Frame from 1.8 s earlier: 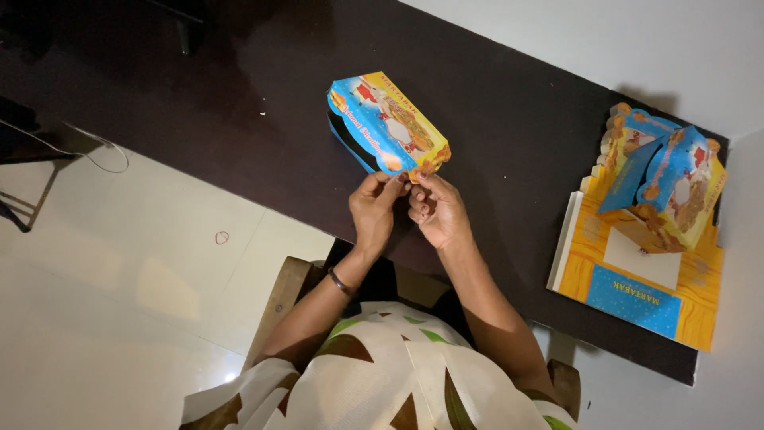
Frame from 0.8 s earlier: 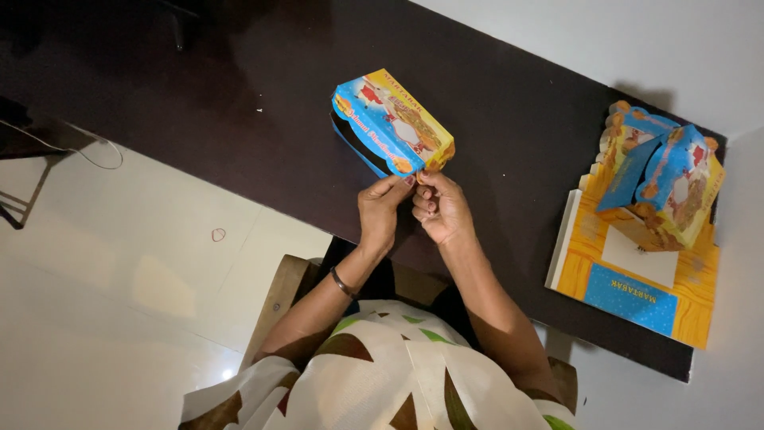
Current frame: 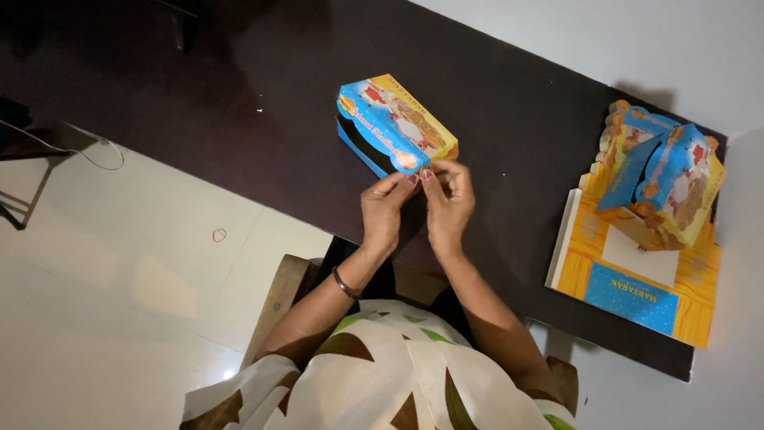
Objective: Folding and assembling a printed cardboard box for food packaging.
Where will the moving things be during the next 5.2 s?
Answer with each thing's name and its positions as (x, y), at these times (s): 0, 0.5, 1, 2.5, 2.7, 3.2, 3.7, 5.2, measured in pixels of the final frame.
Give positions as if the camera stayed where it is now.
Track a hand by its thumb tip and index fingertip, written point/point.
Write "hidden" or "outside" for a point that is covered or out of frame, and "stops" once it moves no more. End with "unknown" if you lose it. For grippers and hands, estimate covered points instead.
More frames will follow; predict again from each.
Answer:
right hand: (427, 169)/(437, 159) (428, 176)/(424, 166) (427, 170)/(429, 163) (424, 173)/(421, 169) stops

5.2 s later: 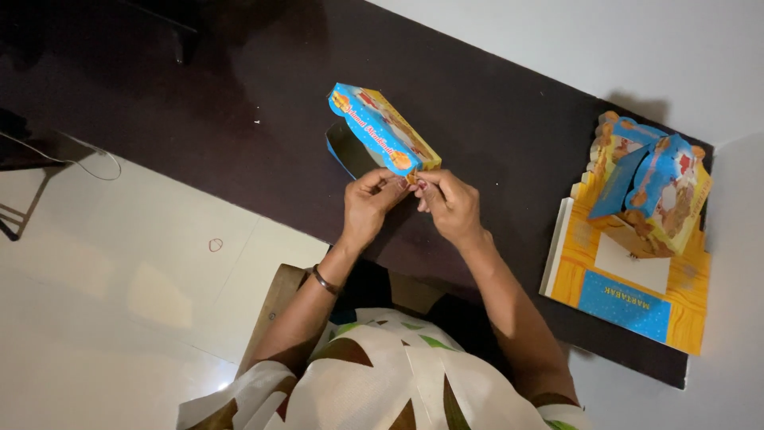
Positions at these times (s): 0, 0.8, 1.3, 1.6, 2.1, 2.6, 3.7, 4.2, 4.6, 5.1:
left hand: (403, 182)/(402, 176) (411, 184)/(407, 182) (405, 186)/(404, 187) (408, 184)/(404, 189) (402, 189)/(399, 191) (394, 181)/(396, 179) (402, 182)/(405, 182) (399, 180)/(373, 156) (409, 179)/(403, 170) (406, 183)/(395, 170)
right hand: (426, 183)/(418, 176) (418, 189)/(424, 185) (422, 186)/(422, 185) (421, 187)/(422, 185) (415, 190)/(412, 187) (411, 188)/(409, 176) (416, 189)/(408, 181) (421, 195)/(408, 183) stops

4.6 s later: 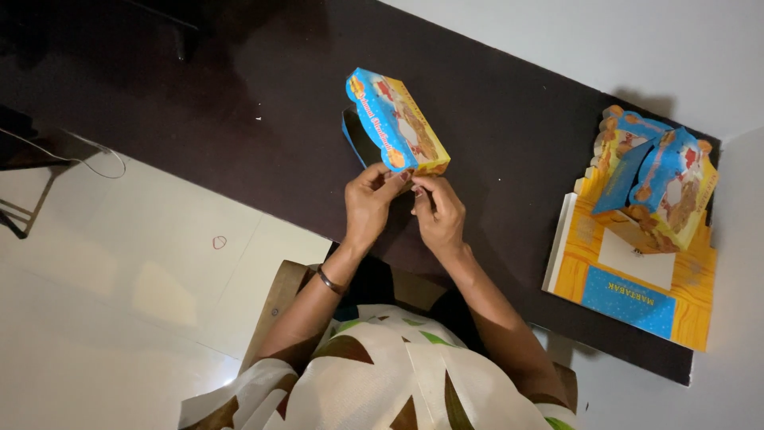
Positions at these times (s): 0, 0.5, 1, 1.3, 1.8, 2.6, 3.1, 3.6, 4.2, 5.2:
blue and yellow martabak box: (394, 123) (394, 124) (396, 140) (398, 141) (402, 139) (403, 139) (408, 138) (423, 139) stops
left hand: (409, 175)/(404, 166) (406, 179)/(396, 166) (402, 198)/(361, 159) (397, 202)/(376, 169) (393, 197)/(373, 173) (359, 125)/(355, 106) (371, 103)/(377, 90) (376, 125)/(373, 119) (391, 144)/(378, 127) (379, 121)/(366, 103)
right hand: (423, 188)/(415, 178) (425, 187)/(424, 171) (431, 185)/(428, 167) (433, 178)/(429, 163) (408, 180)/(397, 159) (399, 185)/(395, 163) (395, 189)/(389, 169) (436, 184)/(433, 161) (462, 178)/(455, 152) (485, 159)/(492, 130)

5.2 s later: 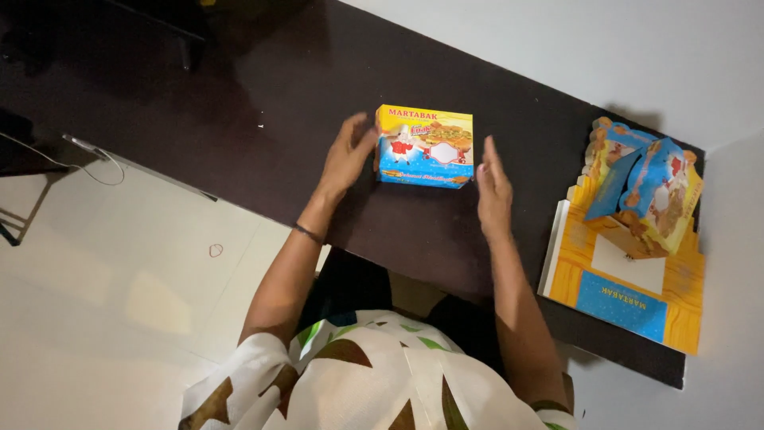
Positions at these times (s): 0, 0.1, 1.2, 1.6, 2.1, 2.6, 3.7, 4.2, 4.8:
blue and yellow martabak box: (424, 146) (424, 146) (425, 146) (410, 135) (383, 114) (359, 92) (325, 60) (334, 58) (327, 57)
blue and yellow martabak box: (647, 198) (647, 198) (647, 198) (647, 198) (647, 198) (647, 198) (647, 198) (647, 198) (661, 186)
left hand: (378, 129)/(366, 113) (378, 119)/(364, 102) (381, 161)/(368, 135) (369, 150)/(361, 128) (339, 123)/(335, 104) (316, 99)/(312, 82) (276, 63)/(256, 39) (358, 98)/(364, 72) (360, 108)/(355, 70)
right hand: (481, 167)/(487, 140) (486, 160)/(496, 134) (469, 173)/(484, 152) (444, 168)/(455, 146) (414, 150)/(424, 127) (391, 129)/(402, 108) (369, 97)/(385, 82) (465, 170)/(461, 154) (622, 209)/(693, 203)

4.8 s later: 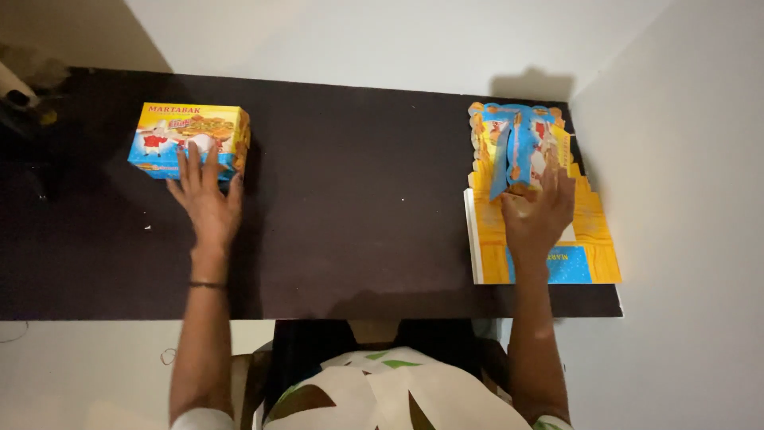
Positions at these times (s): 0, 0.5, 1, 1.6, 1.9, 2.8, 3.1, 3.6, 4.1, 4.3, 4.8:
blue and yellow martabak box: (529, 153) (527, 154) (530, 162) (532, 171) (533, 170) (527, 169) (530, 167) (539, 171) (551, 180) stops
left hand: (240, 178)/(217, 147) (291, 228)/(287, 213) (330, 240)/(332, 225) (446, 258)/(448, 243) (476, 238)/(466, 210) (496, 206)/(470, 169) (497, 207)/(472, 167) (496, 207)/(473, 169) (499, 198)/(468, 163) (500, 195)/(467, 163) (498, 195)/(473, 159)
right hand: (503, 186)/(550, 163) (516, 185)/(546, 165) (548, 190)/(573, 174) (512, 208)/(539, 185) (547, 196)/(586, 179) (548, 189)/(567, 195) (550, 192)/(571, 197) (567, 200)/(583, 207) (577, 195)/(588, 204) stops

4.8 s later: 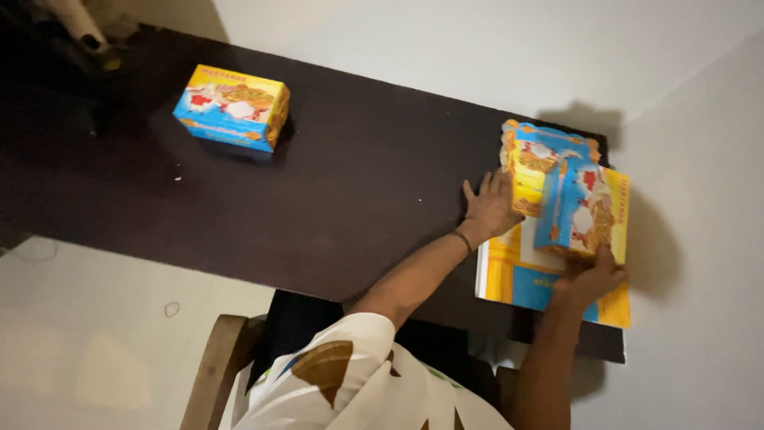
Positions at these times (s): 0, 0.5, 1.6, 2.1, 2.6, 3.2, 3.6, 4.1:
blue and yellow martabak box: (583, 210) (578, 208) (580, 209) (575, 201) (577, 198) (612, 204) (609, 219) (612, 225)
flat printed cardboard box blank: (552, 233) (552, 233) (552, 233) (550, 228) (553, 228) (546, 224) (474, 221) (416, 228)
left hand: (524, 215)/(506, 175) (527, 212)/(503, 170) (524, 213)/(512, 181) (518, 185)/(520, 174) (512, 184)/(509, 166) (510, 183)/(512, 176) (440, 173)/(443, 166) (367, 180)/(371, 183)
right hand: (606, 233)/(616, 244) (604, 243)/(610, 257) (605, 237)/(611, 247) (613, 224)/(607, 235) (612, 217)/(611, 236) (642, 226)/(636, 240) (638, 236)/(641, 255) (640, 255)/(638, 264)

